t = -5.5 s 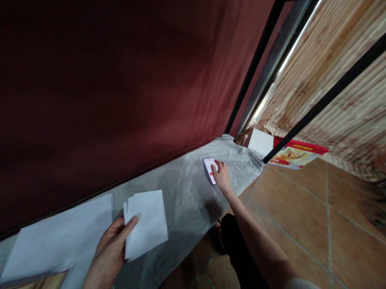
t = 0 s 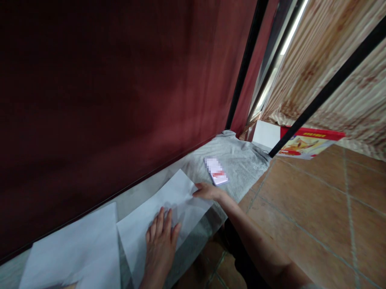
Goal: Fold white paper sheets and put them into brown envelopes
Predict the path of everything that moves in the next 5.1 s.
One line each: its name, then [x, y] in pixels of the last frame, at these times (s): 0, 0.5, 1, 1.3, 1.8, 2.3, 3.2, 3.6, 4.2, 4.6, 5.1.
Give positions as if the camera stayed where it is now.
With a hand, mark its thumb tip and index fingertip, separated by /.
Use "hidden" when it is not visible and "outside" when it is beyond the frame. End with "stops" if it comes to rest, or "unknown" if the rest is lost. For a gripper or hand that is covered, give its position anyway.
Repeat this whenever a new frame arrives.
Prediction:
white paper sheet: [163, 221] [166, 218] [166, 220] [169, 218] [164, 221] [165, 219] [167, 183] [157, 215] [165, 233] [161, 234] [166, 232]
left hand: [177, 226]/[172, 210] [175, 225]/[170, 210] [174, 227]/[176, 209] [163, 225]/[154, 211] [150, 235]/[137, 222] [165, 235]/[155, 220] [163, 241]/[150, 220] [142, 249]/[147, 223] [143, 267]/[154, 250] outside/[160, 252] outside/[162, 251]
right hand: [195, 197]/[191, 196] [198, 197]/[194, 198] [164, 223]/[161, 208] [173, 211]/[171, 197] [185, 198]/[188, 184] [183, 199]/[184, 187] [192, 198]/[193, 188] [177, 233]/[179, 227] [175, 223]/[169, 211] [173, 241]/[164, 223] [180, 218]/[172, 208]

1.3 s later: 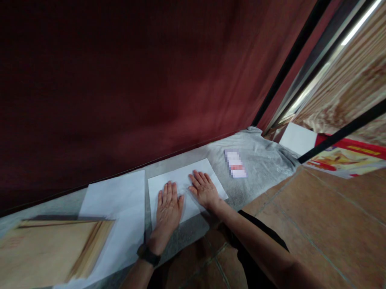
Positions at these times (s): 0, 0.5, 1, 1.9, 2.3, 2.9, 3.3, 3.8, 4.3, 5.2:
white paper sheet: [186, 193] [182, 194] [183, 194] [190, 162] [178, 187] [183, 203] [179, 204] [183, 203] [156, 189] [174, 206]
left hand: [181, 198]/[175, 185] [170, 202]/[161, 189] [181, 206]/[174, 192] [181, 208]/[174, 188] [163, 210]/[170, 191] [162, 225]/[172, 215] [147, 237]/[177, 217] [148, 240]/[178, 217] [135, 204]/[140, 202] [155, 201]/[155, 193]
right hand: [190, 189]/[190, 177] [203, 180]/[207, 169] [201, 181]/[203, 171] [211, 180]/[212, 173] [194, 205]/[195, 202] [193, 198]/[188, 187] [188, 212]/[182, 196] [196, 196]/[190, 186] [197, 190]/[197, 191] [194, 191]/[191, 181]

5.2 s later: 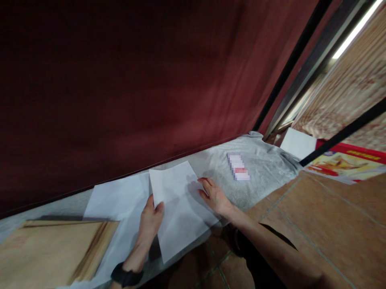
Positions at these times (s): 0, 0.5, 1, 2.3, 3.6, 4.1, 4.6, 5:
white paper sheet: [180, 206] [176, 204] [175, 196] [178, 198] [182, 199] [183, 196] [180, 188] [181, 189]
left hand: [161, 202]/[160, 194] [162, 199]/[149, 186] [188, 209]/[183, 192] [184, 203]/[183, 189] [173, 232]/[182, 223] [168, 221]/[169, 223] [163, 193]/[159, 194] [165, 198]/[164, 205]
right hand: [200, 191]/[196, 182] [183, 216]/[180, 199] [188, 209]/[185, 192] [204, 235]/[195, 207] [213, 212]/[202, 213] [212, 208]/[210, 211] [205, 186]/[205, 189] [205, 184]/[205, 187]

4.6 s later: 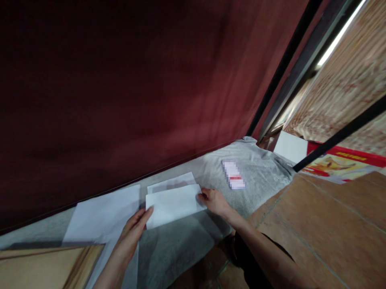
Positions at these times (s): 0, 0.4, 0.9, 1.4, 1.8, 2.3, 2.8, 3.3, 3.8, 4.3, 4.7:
left hand: [154, 208]/[151, 208] [157, 214]/[156, 221] [154, 211]/[149, 222] [151, 206]/[152, 211] [151, 207]/[148, 203] [180, 208]/[177, 192] [184, 213]/[178, 197] [184, 212]/[178, 197] [181, 212]/[176, 197] [176, 212]/[167, 197] [174, 213]/[166, 198]
right hand: [200, 196]/[201, 199] [200, 194]/[201, 197] [196, 190]/[200, 190] [193, 185]/[197, 184] [182, 191]/[182, 181] [181, 203]/[176, 192] [184, 198]/[180, 187] [195, 187]/[196, 176] [174, 201]/[170, 192] [185, 188]/[183, 178] [193, 184]/[194, 178]

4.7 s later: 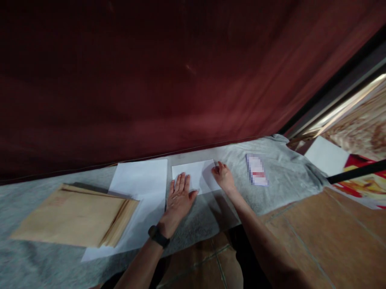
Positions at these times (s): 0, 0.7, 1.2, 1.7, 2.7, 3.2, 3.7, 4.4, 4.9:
white paper sheet: [195, 178] [205, 162] [202, 187] [197, 189] [186, 173] [199, 185] stops
left hand: [194, 191]/[188, 177] [189, 179]/[176, 168] [196, 191]/[193, 182] [189, 191]/[187, 183] [188, 188]/[181, 187] [211, 203]/[213, 199] [203, 196]/[197, 181] [188, 194]/[184, 180] [199, 199]/[197, 184]
right hand: [214, 170]/[215, 165] [218, 179]/[216, 173] [219, 178]/[216, 178] [204, 188]/[199, 179] [210, 175]/[209, 174] [216, 178]/[212, 176] [215, 177]/[215, 165] [206, 186]/[206, 173] [202, 192]/[198, 178]

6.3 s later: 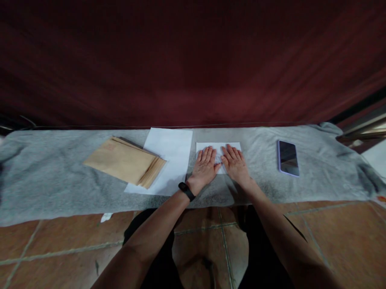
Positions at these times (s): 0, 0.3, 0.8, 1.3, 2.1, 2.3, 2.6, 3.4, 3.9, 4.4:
left hand: [220, 165]/[215, 151] [212, 166]/[206, 153] [206, 160]/[199, 146] [213, 154]/[211, 151] [201, 165]/[198, 144] [200, 163]/[197, 142] [223, 168]/[219, 154] [214, 166]/[210, 152] [220, 171]/[220, 156] [222, 173]/[218, 158]
right hand: [223, 159]/[223, 149] [230, 158]/[232, 148] [218, 172]/[220, 154] unknown

